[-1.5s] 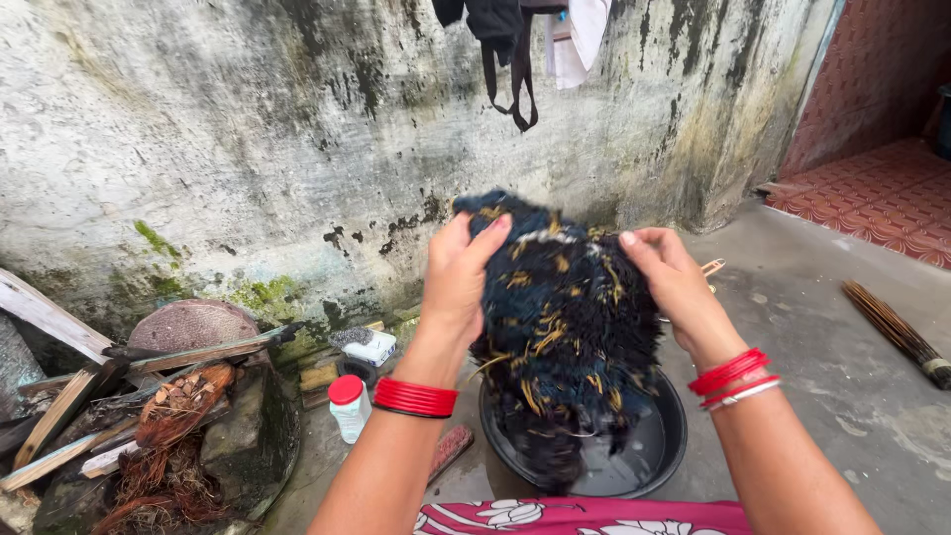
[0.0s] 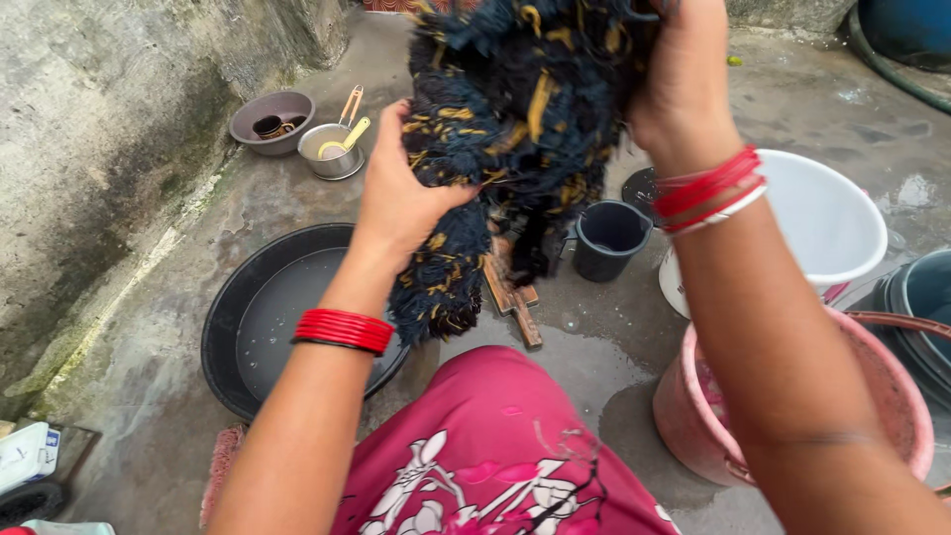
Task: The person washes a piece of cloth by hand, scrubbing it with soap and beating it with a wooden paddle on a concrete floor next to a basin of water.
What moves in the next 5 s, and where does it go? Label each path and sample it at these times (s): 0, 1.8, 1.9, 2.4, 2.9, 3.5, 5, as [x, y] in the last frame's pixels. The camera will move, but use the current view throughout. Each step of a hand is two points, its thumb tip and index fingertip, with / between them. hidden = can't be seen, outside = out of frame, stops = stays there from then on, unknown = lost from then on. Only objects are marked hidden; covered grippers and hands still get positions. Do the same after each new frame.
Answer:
dark shaggy mat with yellow strands: [513, 126] outside outside outside outside [929, 303] [929, 303]
pink spotted cloth: hidden [831, 399] [831, 399] [831, 399] [831, 399] [831, 399] [735, 187]
right hand: outside outside outside outside outside outside [709, 215]/[693, 212]

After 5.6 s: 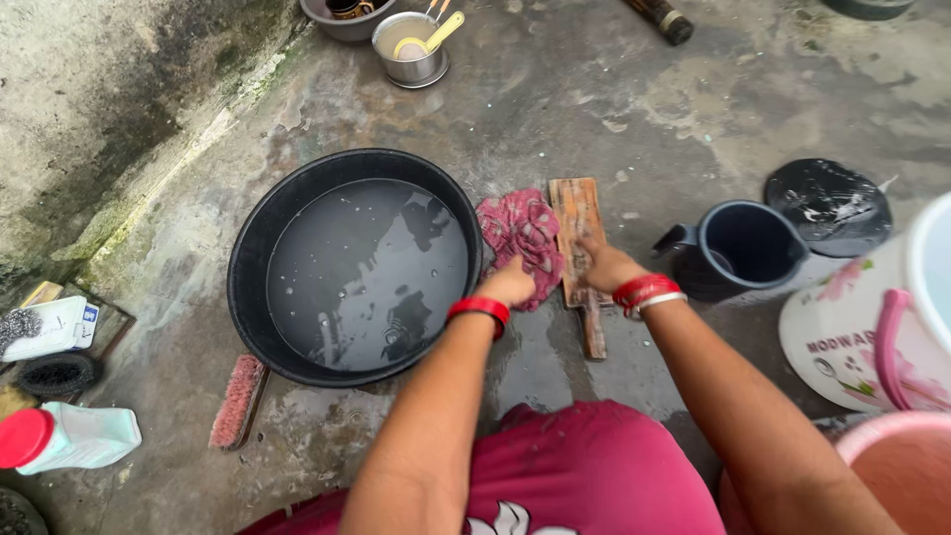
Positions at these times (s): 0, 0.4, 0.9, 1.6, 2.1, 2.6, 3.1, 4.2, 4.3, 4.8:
pink spotted cloth: [520, 242] [512, 219] [506, 197] [524, 199] [657, 313] [657, 313] [657, 313] [527, 217] [535, 201] [528, 238]
light blue soap bar: hidden hidden hidden hidden hidden outside [669, 473] [541, 185] [543, 191] [554, 222]
wooden washing paddle: [580, 245] [576, 223] [596, 218] [618, 234] [619, 221] stops
left hand: [527, 286]/[513, 253] [509, 291]/[491, 295] [518, 268]/[485, 257] [552, 303]/[547, 259] [628, 463]/[657, 454] outside/[789, 510] [631, 369]/[650, 348] [548, 329]/[542, 291] [544, 326]/[540, 286] [513, 311]/[513, 300]
right hand: [581, 286]/[578, 237] [552, 301]/[593, 255] [587, 292]/[644, 264] [603, 343]/[650, 309] [664, 524]/[701, 484] outside [628, 449]/[631, 443] [542, 232]/[550, 199] [534, 247]/[528, 219] [560, 253]/[554, 246]

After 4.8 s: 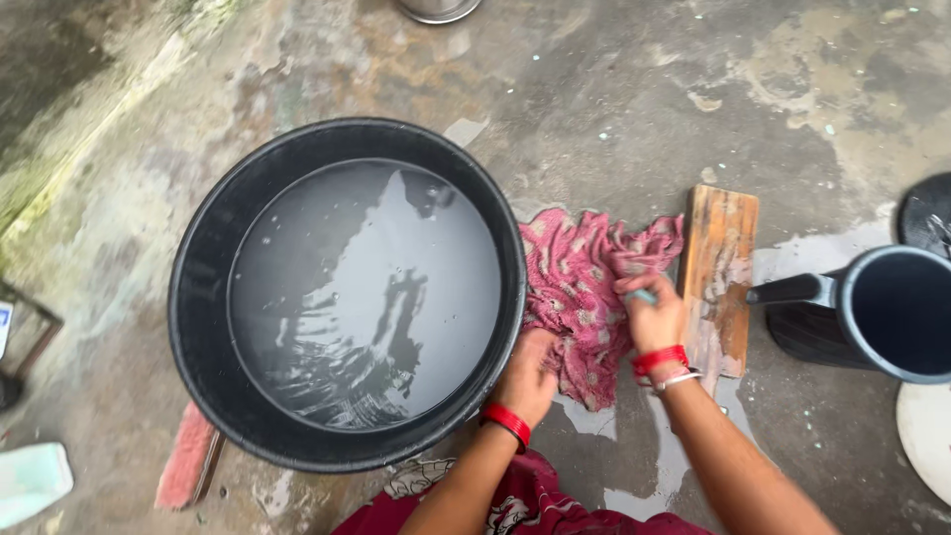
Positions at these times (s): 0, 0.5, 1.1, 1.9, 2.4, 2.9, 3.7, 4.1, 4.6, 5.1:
pink spotted cloth: [587, 294] [588, 284] [608, 293] [601, 311] [589, 340] [589, 331] [595, 322] [639, 240] [620, 270] [617, 245]
light blue soap bar: [642, 296] hidden hidden [654, 369] hidden hidden [610, 263] [653, 268] [715, 276] [681, 330]
black plastic basin: [348, 294] [336, 282] [352, 254] stops
left hand: [548, 370]/[547, 351] [479, 354]/[473, 340] [592, 287]/[577, 249] [580, 333]/[588, 318] [596, 384]/[581, 321] [593, 389]/[578, 325] [588, 287]/[592, 280] [630, 225]/[631, 204] [540, 300]/[535, 306] [588, 282]/[584, 285]
right hand: [618, 296]/[611, 286] [469, 315]/[487, 285] [620, 264]/[642, 247] [622, 373]/[617, 353] [568, 268]/[565, 223] [573, 279]/[559, 238] [603, 276]/[619, 254] [655, 207]/[645, 204] [727, 248]/[736, 241] [686, 326]/[663, 307]

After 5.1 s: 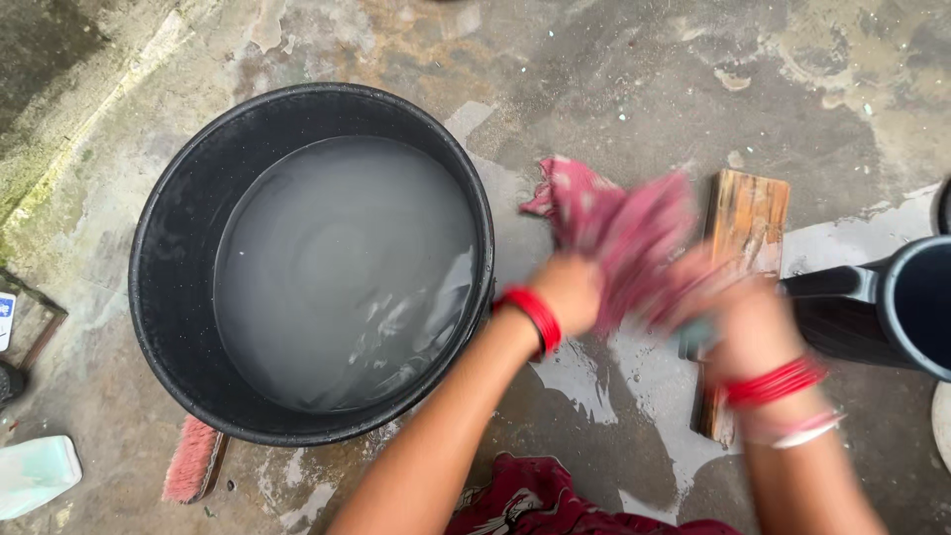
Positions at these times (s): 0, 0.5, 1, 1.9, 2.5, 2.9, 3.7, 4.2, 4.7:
pink spotted cloth: [624, 241] [592, 250] [596, 260] [593, 287] [608, 312] [611, 311] [615, 293] [632, 288] [629, 265]
light blue soap bar: [694, 336] [645, 283] [607, 242] [704, 275] [580, 246] hidden hidden [668, 356] [718, 359]
left hand: [592, 278]/[588, 281] [582, 362]/[571, 304] [583, 375]/[572, 319] [581, 353]/[569, 327] [582, 345]/[561, 290] [579, 350]/[560, 300] [590, 330]/[568, 274] [603, 303]/[597, 298] [644, 351]/[647, 335]
right hand: [700, 332]/[675, 310] [568, 251]/[565, 199] [542, 298]/[531, 246] [669, 247]/[675, 237] [563, 270]/[572, 209] [592, 251]/[595, 214] [589, 270]/[606, 215] [676, 322]/[682, 302] [721, 273]/[710, 279]

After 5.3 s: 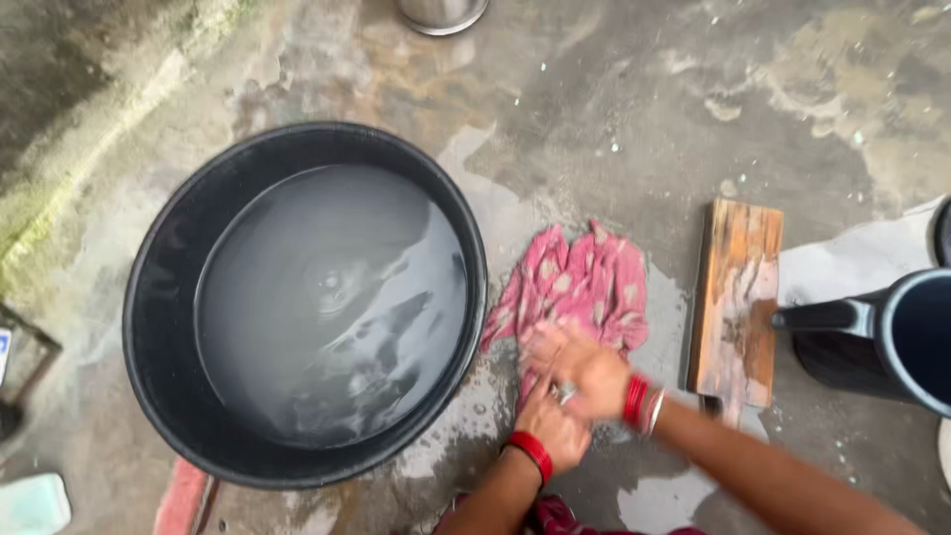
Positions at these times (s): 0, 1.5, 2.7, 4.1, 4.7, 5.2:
pink spotted cloth: [580, 297] [580, 308] [622, 310] [597, 305] [595, 324] [597, 290]
light blue soap bar: hidden [645, 270] [596, 365] hidden [617, 313] [692, 330]
left hand: [586, 420]/[590, 381] [547, 292]/[513, 257] [588, 351]/[559, 300] [597, 357]/[555, 305] [600, 250]/[601, 257] [599, 334]/[573, 304]
right hand: [565, 320]/[536, 273] [646, 263]/[662, 241] [595, 244]/[607, 205] [588, 305]/[596, 268] [596, 318]/[605, 283] [679, 301]/[666, 284]

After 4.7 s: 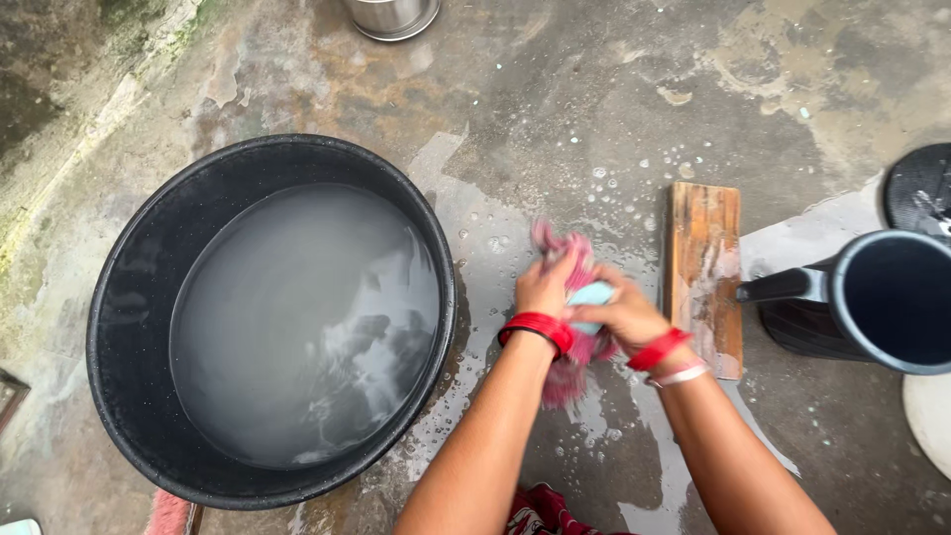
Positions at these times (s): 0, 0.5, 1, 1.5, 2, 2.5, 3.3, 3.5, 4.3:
pink spotted cloth: [571, 315] [571, 281] [580, 252] [576, 267] [578, 278] [568, 270] [579, 283] [575, 291] [559, 288]
light blue soap bar: [590, 302] [663, 313] hidden hidden hidden [575, 264] [596, 225] [597, 215] [613, 289]
left hand: [569, 242]/[572, 248] [576, 325]/[550, 297] [574, 343]/[555, 279] [573, 344]/[547, 283] [584, 356]/[551, 293] [579, 367]/[556, 312] [580, 373]/[547, 310] [580, 341]/[554, 298] [558, 332]/[539, 285]
right hand: [571, 309]/[578, 273] [649, 286]/[635, 270] [532, 250]/[536, 206] [557, 229]/[573, 183] [552, 288]/[553, 239] [567, 283]/[593, 239] [569, 304]/[572, 282] [594, 235]/[611, 213] [605, 284]/[619, 264]

